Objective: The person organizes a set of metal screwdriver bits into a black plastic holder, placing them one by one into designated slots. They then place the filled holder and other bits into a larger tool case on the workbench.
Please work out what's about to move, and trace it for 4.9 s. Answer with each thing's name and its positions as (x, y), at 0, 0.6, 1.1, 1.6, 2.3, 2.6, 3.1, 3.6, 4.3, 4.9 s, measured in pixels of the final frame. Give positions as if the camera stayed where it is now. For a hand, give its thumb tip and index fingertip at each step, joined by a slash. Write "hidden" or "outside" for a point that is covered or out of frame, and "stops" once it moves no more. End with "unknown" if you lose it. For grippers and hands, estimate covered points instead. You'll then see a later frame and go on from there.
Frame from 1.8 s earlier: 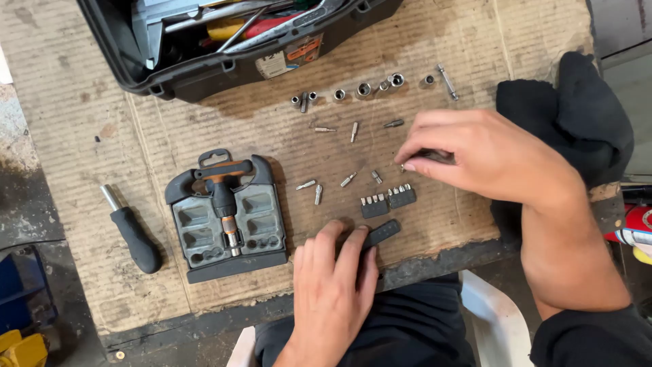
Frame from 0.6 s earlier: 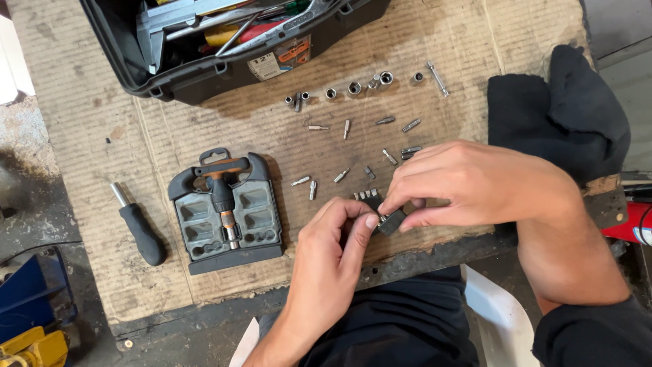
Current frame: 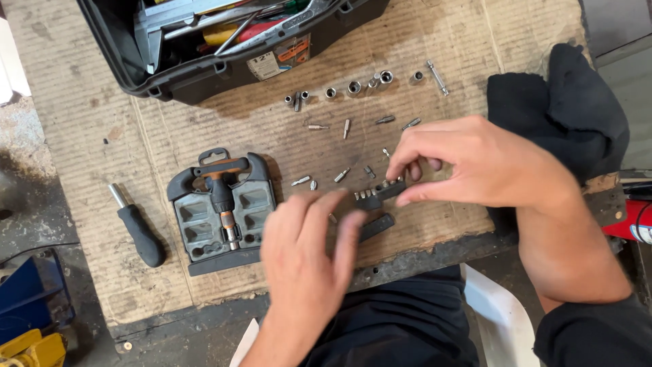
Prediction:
short black bit holder: (391, 191) (362, 203) (376, 214) (376, 215) (378, 216) (374, 219) (366, 221) (375, 228) (403, 195) hidden
silver screwdriver bit: (387, 154) (388, 162) (373, 196) (368, 200) (367, 204) (366, 205) (356, 210) (363, 219) (394, 192) hidden
silver screwdriver bit: (333, 217) (333, 217) (333, 217) (333, 217) (333, 217) (333, 217) (333, 217) (333, 217) (333, 217) (347, 212)
left hand: (358, 213)/(344, 193) (361, 212)/(354, 192) (377, 224)/(369, 197) (376, 224)/(363, 199) (378, 225)/(362, 215) (371, 232)/(352, 218) (359, 236)/(344, 226) (362, 238)/(345, 220) (335, 236)/(322, 220) (343, 216)/(336, 214)
right hand: (400, 209)/(396, 180) (394, 171)/(372, 142) (379, 199)/(375, 191) (372, 193)/(367, 194) (368, 199)/(381, 205) (368, 201)/(362, 206) (377, 231)/(355, 204) (388, 235)/(365, 215) (409, 199)/(381, 174) (355, 218)/(340, 204)

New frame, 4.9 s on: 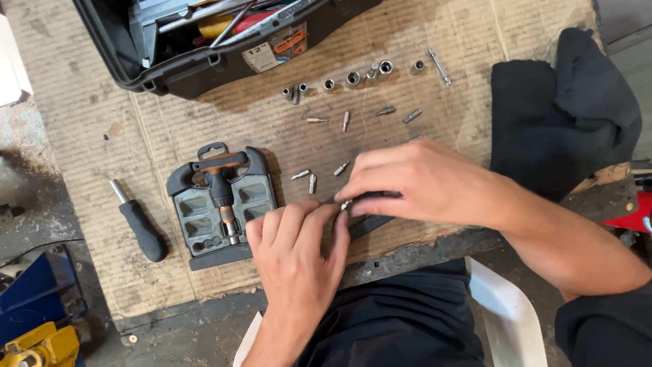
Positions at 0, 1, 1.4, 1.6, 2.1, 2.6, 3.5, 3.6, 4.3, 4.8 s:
long black bit holder: (367, 225) (379, 245) (388, 254) (389, 253) (392, 260) (399, 261) (380, 245) (380, 244) (379, 253) (368, 243)
silver screwdriver bit: (345, 205) (347, 230) (348, 233) (350, 235) (356, 237) (362, 241) (348, 236) (344, 237) (346, 252) (327, 243)
left hand: (343, 209)/(336, 208) (354, 255)/(343, 231) (361, 259)/(348, 238) (361, 260)/(351, 241) (364, 261)/(357, 241) (369, 268)/(358, 249) (354, 258)/(341, 245) (351, 262)/(333, 245) (358, 268)/(346, 245) (342, 258)/(325, 233)
right hand: (355, 211)/(340, 197) (357, 227)/(349, 223) (360, 231)/(351, 228) (363, 234)/(351, 231) (367, 235)/(359, 231) (370, 238)/(360, 233) (396, 270)/(360, 226) (396, 269)/(370, 236) (388, 266)/(368, 246) (339, 174)/(322, 176)

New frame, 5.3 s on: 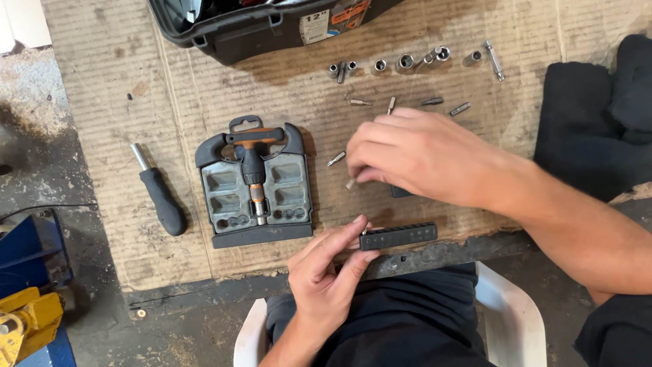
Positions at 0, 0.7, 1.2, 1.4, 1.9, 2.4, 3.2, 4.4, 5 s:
silver screwdriver bit: (351, 182) (381, 219) (385, 221) (387, 222) (389, 228) (374, 230) (374, 231) (368, 229) (365, 226)
left hand: (376, 252)/(360, 221) (378, 248)/(367, 218) (376, 250)/(371, 220) (379, 249)/(374, 221) (380, 253)/(376, 229) (372, 255)/(358, 237) (371, 252)/(358, 240) (374, 249)/(359, 231) (370, 245)/(358, 225)
right hand: (357, 177)/(358, 169) (389, 214)/(380, 202) (392, 213)/(382, 200) (392, 216)/(383, 203) (398, 226)/(382, 197) (398, 237)/(374, 207) (395, 259)/(383, 229) (377, 162)/(368, 141) (345, 162)/(346, 156)

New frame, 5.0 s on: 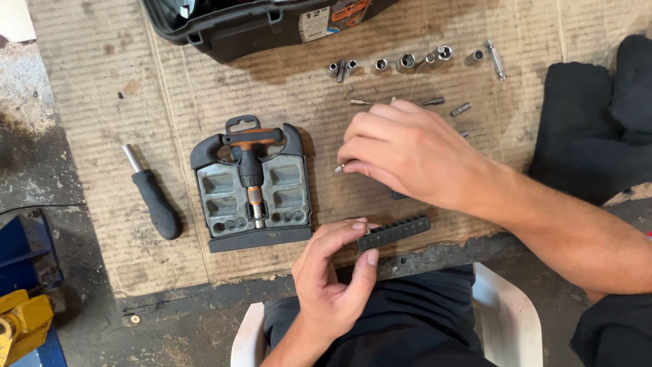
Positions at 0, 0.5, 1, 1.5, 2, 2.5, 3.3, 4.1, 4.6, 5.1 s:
long black bit holder: (394, 233) (390, 230) (388, 230) (388, 232) (388, 233) (381, 237) (372, 231) (380, 238) stops
silver screwdriver bit: hidden hidden (355, 228) hidden hidden hidden (337, 229) (342, 233) (345, 236) hidden
silver screwdriver bit: (368, 229) (363, 227) (361, 223) (361, 223) (361, 225) (353, 228) (343, 225) (352, 234) stops
silver screwdriver bit: (341, 167) (368, 197) (371, 213) (368, 217) (368, 221) (362, 224) (353, 221) (359, 233) stops
left hand: (372, 249)/(361, 229) (369, 247)/(354, 227) (365, 246)/(350, 224) (360, 244)/(352, 222) (358, 245)/(351, 223) (349, 251)/(341, 231) (357, 246)/(330, 229) (360, 253)/(339, 237) stops
right hand: (346, 164)/(348, 157) (372, 196)/(359, 196) (372, 210)/(363, 208) (370, 212)/(359, 213) (368, 214)/(359, 216) (367, 224)/(358, 222) (380, 249)/(351, 211) (382, 260)/(354, 228) (388, 210)/(361, 195) (406, 104)/(396, 100)

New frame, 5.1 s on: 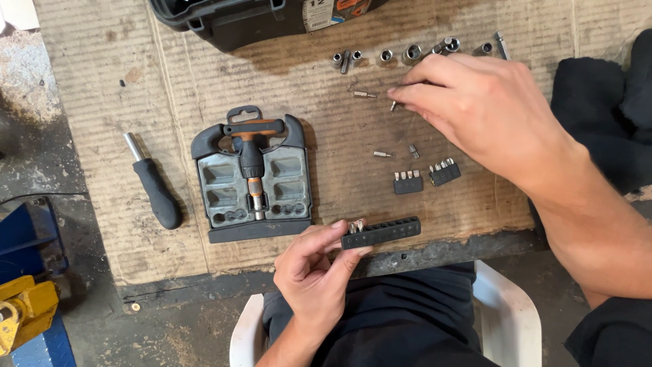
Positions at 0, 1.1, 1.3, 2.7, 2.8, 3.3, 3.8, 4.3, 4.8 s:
long black bit holder: (381, 233) (382, 233) (382, 232) (377, 242) (375, 239) (372, 236) (377, 240) (376, 235) (366, 227)
silver screwdriver bit: (352, 228) (352, 226) (353, 225) (357, 235) (350, 231) (340, 234) (346, 236) (344, 226) (338, 220)
silver screwdriver bit: (360, 225) (359, 224) (360, 223) (364, 233) (357, 229) (348, 232) (353, 233) (351, 225) (345, 218)
silver screwdriver bit: (382, 154) (382, 154) (381, 153) (370, 223) (368, 222) (355, 225) (358, 232) (358, 227) hidden
left hand: (363, 246)/(339, 229) (366, 248)/(338, 226) (367, 249)/(339, 227) (364, 252)/(345, 238) (358, 250)/(338, 236) (350, 251)/(326, 239) (357, 251)/(332, 237) (356, 245)/(333, 226) (346, 244)/(326, 226)
right hand: (409, 99)/(398, 94) (425, 142)/(404, 132) (396, 161)/(391, 140) (374, 228)/(354, 208) (369, 224)/(347, 204) (370, 249)/(351, 213) (378, 255)/(361, 222) (366, 252)/(357, 215) (357, 238)/(355, 207)

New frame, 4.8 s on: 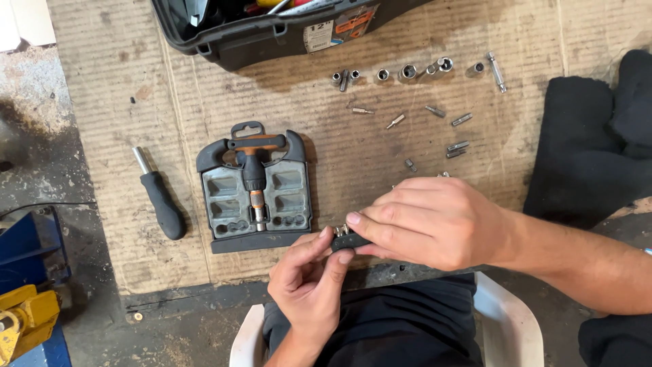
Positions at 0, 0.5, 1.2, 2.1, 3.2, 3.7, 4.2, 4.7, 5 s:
silver screwdriver bit: (338, 231) (335, 229) (342, 232) (349, 233) (344, 235) (341, 238) (334, 243) stops
silver screwdriver bit: (345, 229) (343, 227) (350, 229) (356, 230) (352, 234) (348, 236) (341, 240) stops
silver screwdriver bit: hidden hidden (357, 228) (364, 228) (359, 235) (356, 236) (348, 238) stops
silver screwdriver bit: (395, 121) (395, 121) (395, 121) (373, 204) (364, 232) (361, 236) (353, 233) (357, 237) (356, 239)
left hand: (346, 254)/(326, 237) (343, 252)/(322, 234) (349, 252)/(330, 234) (355, 252)/(337, 234) (366, 258)/(333, 234) (365, 259)/(329, 239) (356, 262)/(321, 245) stops
right hand: (356, 249)/(354, 219) (359, 244)/(346, 216) (415, 170)/(393, 163) (376, 210)/(365, 198) (361, 225)/(361, 226) (360, 233)/(356, 230) (368, 264)/(351, 220) (369, 258)/(355, 225) (367, 258)/(354, 228)

